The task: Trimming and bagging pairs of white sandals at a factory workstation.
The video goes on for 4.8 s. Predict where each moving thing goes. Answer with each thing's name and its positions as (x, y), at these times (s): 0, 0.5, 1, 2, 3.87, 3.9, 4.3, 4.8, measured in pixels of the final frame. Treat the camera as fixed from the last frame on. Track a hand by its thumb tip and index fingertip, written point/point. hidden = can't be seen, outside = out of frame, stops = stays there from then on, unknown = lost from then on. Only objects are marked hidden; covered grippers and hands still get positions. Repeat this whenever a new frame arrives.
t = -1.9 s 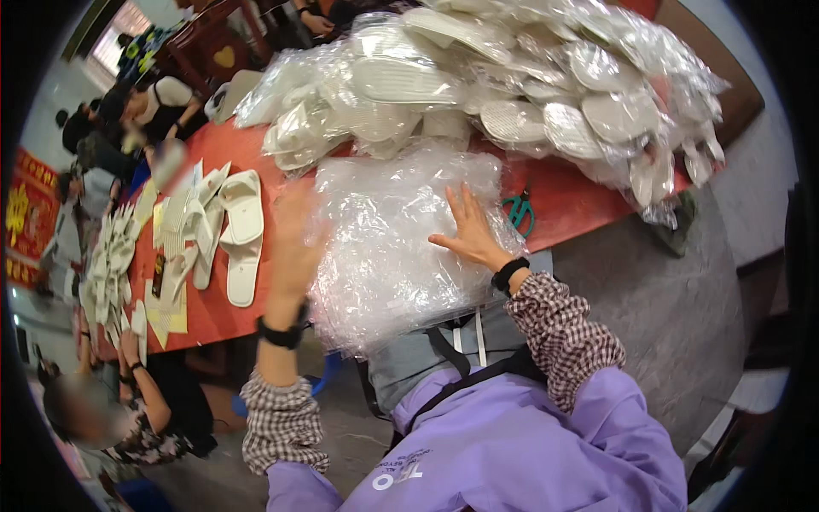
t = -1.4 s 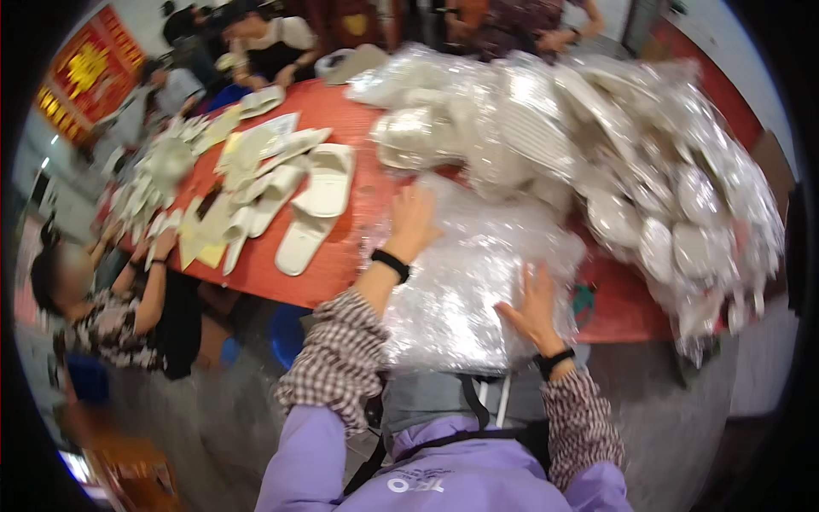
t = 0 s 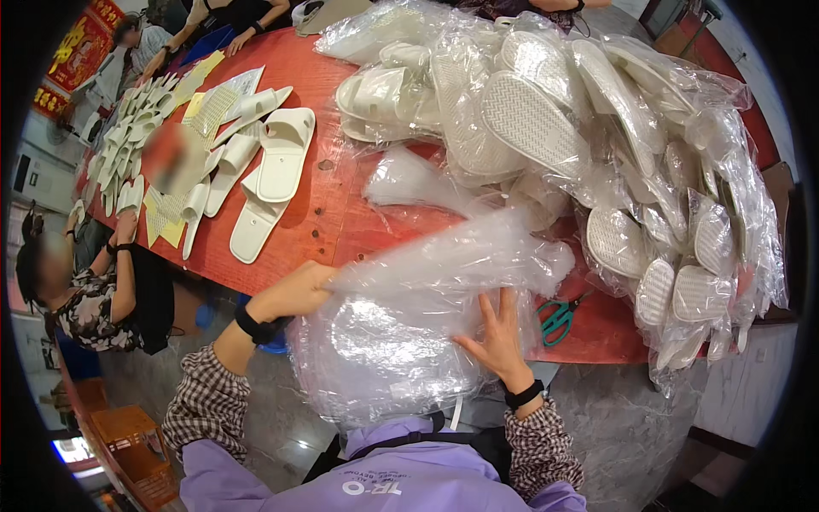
stack of clear plastic bags: (409, 317) (230, 212) (159, 213) (185, 209) (157, 216) (146, 220) (101, 203) (70, 184)
pair of white sandals: (535, 122) (535, 122) (535, 122) (535, 122) (535, 122) (535, 122) (535, 122) (536, 14)
clear plastic bag: (535, 122) (535, 122) (535, 122) (535, 122) (535, 122) (535, 122) (535, 122) (536, 14)
left hand: (334, 293)/(351, 286) (184, 268)/(188, 256) (189, 270)/(188, 267) (242, 243)/(239, 241) (149, 252)/(155, 232) (133, 236)/(140, 219) (158, 237)/(171, 222) (304, 293)/(317, 284)
right hand: (457, 338)/(482, 291) (502, 318)/(508, 280) (395, 351)/(374, 323) (342, 349)/(348, 340) (531, 283)/(526, 261) (535, 269)/(532, 246) (481, 144)/(486, 77) (556, 52)/outside

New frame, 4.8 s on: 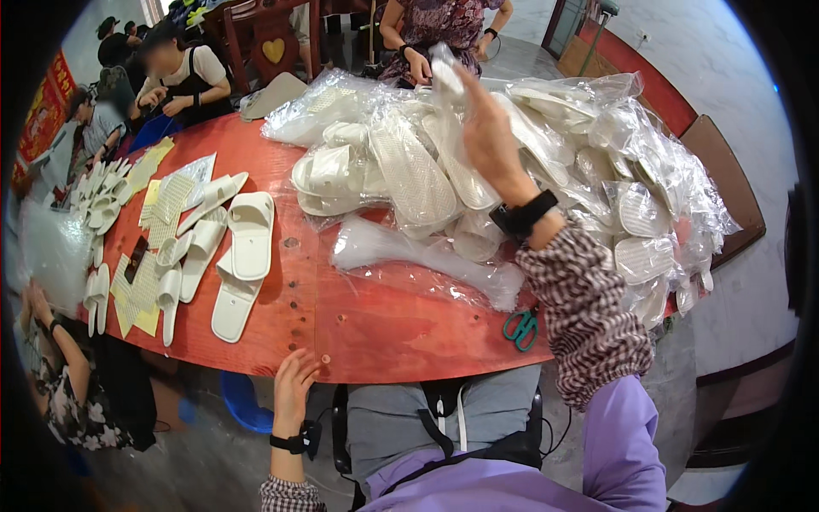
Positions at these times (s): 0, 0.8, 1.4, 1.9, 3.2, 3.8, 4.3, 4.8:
pair of white sandals: (450, 87) (416, 331) (412, 325) (415, 322) (409, 323) (187, 301) (192, 314) (192, 314)
clear plastic bag: (450, 87) (416, 340) (397, 335) (399, 337) stops
left hand: (293, 361)/(303, 351) (350, 319)/(348, 301) (312, 323)/(293, 294) (315, 332)/(311, 333) (366, 316)/(365, 313) (157, 338)/(164, 328) (432, 367)/(435, 338) (416, 358)/(405, 323)
right hand: (468, 111)/(454, 71) (480, 357)/(485, 323) (450, 335)/(459, 301) (452, 333)/(463, 300) (453, 330)/(459, 301) (445, 339)/(458, 304) (436, 345)/(455, 303) (464, 283)/(462, 273)

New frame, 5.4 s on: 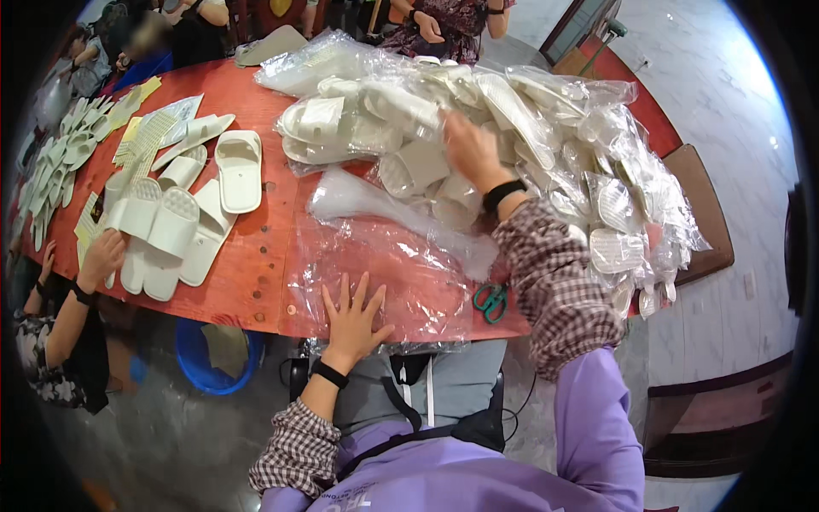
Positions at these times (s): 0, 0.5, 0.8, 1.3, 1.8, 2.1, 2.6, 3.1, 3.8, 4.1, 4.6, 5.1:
pair of white sandals: (407, 109) (400, 195) (378, 279) (378, 270) (371, 269) (373, 271) (254, 234) (167, 162) (205, 165) stops
clear plastic bag: (407, 109) (394, 204) (379, 286) (388, 286) (384, 288) (394, 296) (434, 305) (446, 331) stops
pair of white sandals: (575, 250) (575, 250) (575, 250) (575, 250) (575, 250) (575, 250) (575, 250) (575, 250) (575, 250) (575, 250) (575, 250) (565, 229)
clear plastic bag: (575, 250) (575, 250) (575, 250) (575, 250) (575, 250) (575, 250) (575, 250) (575, 250) (575, 250) (575, 250) (575, 250) (568, 231)
left hand: (391, 329)/(383, 288) (384, 316)/(379, 280) (352, 320)/(351, 307) (294, 297)/(302, 288) (320, 286)/(313, 267) (337, 291)/(323, 258) (154, 241)/(153, 238) (139, 211)/(125, 207) (370, 330)/(357, 285) (362, 319)/(360, 284) unknown
right hand: (446, 140)/(440, 119) (503, 213)/(487, 213) (437, 282)/(429, 284) (439, 266)/(447, 260) (417, 286)/(430, 254) (428, 278)/(434, 251) (411, 292)/(431, 259) (396, 302)/(414, 257) (419, 294)/(438, 252) (420, 287)/(441, 254) (481, 279)/(488, 253) (561, 248)/(575, 221)

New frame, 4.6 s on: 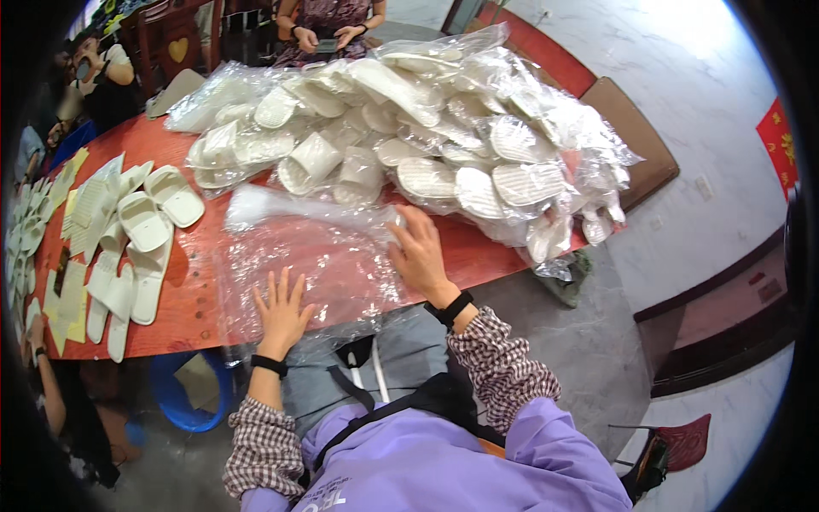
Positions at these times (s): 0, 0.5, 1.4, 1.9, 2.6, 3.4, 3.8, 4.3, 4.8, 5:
pair of white sandals: (477, 192) (470, 178) (359, 186) (310, 256) (313, 265) (246, 271) (194, 194) stops
clear plastic bag: (477, 192) (471, 178) (339, 185) (299, 259) (298, 271) (299, 279) (307, 285) stops
right hand: (396, 247)/(392, 220) (472, 197)/(477, 167) (433, 213)/(416, 205) (359, 272)/(359, 249) (344, 273)/(350, 243) (344, 273)/(347, 243) unknown

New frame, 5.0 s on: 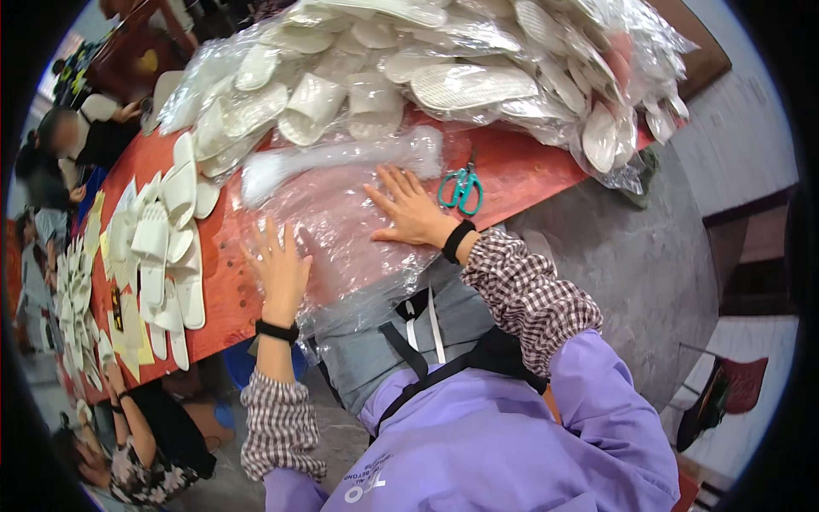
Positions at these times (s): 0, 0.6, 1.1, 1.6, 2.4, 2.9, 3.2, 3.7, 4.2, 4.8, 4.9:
pair of white sandals: (534, 256) (534, 256) (534, 256) (534, 256) (534, 256) (534, 256) (534, 256) (534, 256) (534, 256) (490, 314) (490, 316)
clear plastic bag: (534, 257) (534, 257) (534, 257) hidden hidden hidden (605, 217) (675, 240) hidden hidden hidden
left hand: (312, 256)/(290, 222) (350, 256)/(351, 221) (348, 266)/(342, 227) (373, 282)/(361, 248) (378, 282)/(364, 243) (394, 275)/(381, 236) (383, 251)/(371, 218) (372, 255)/(367, 220) (355, 263)/(353, 226) (346, 266)/(339, 224) (349, 264)/(341, 223)

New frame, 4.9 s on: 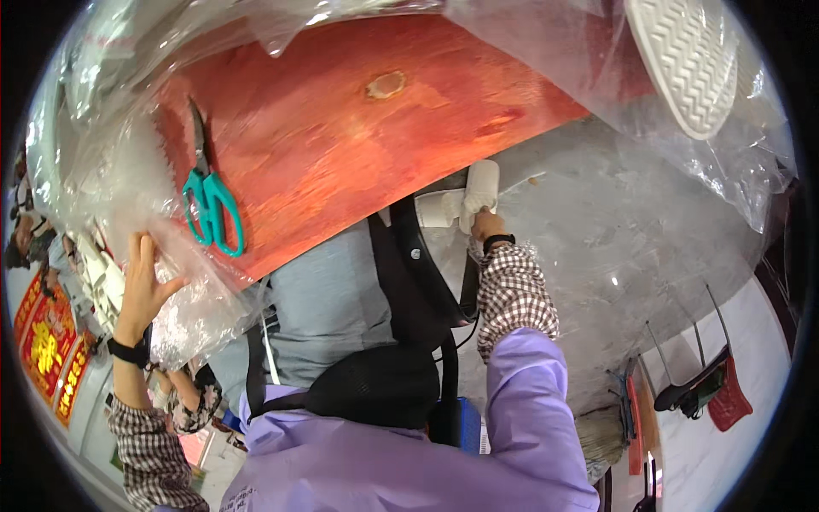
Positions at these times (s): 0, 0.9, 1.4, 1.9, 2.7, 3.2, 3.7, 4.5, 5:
pair of white sandals: (466, 200) (617, 283) (76, 222) (123, 251) stops
clear plastic bag: hidden (569, 400) (74, 407) (73, 293) (175, 278) (196, 230) (192, 211) (164, 268) (164, 268)
left hand: (184, 280)/(156, 244) (203, 265)/(170, 234) (222, 233)/(186, 203) (156, 270)/(142, 236) (123, 289)/(120, 270) (134, 251)/(130, 234) (177, 289)/(129, 267) (202, 267)/(170, 243) (191, 267)/(150, 248)
right hand: (474, 227)/(477, 220) (670, 389)/(671, 389) unknown

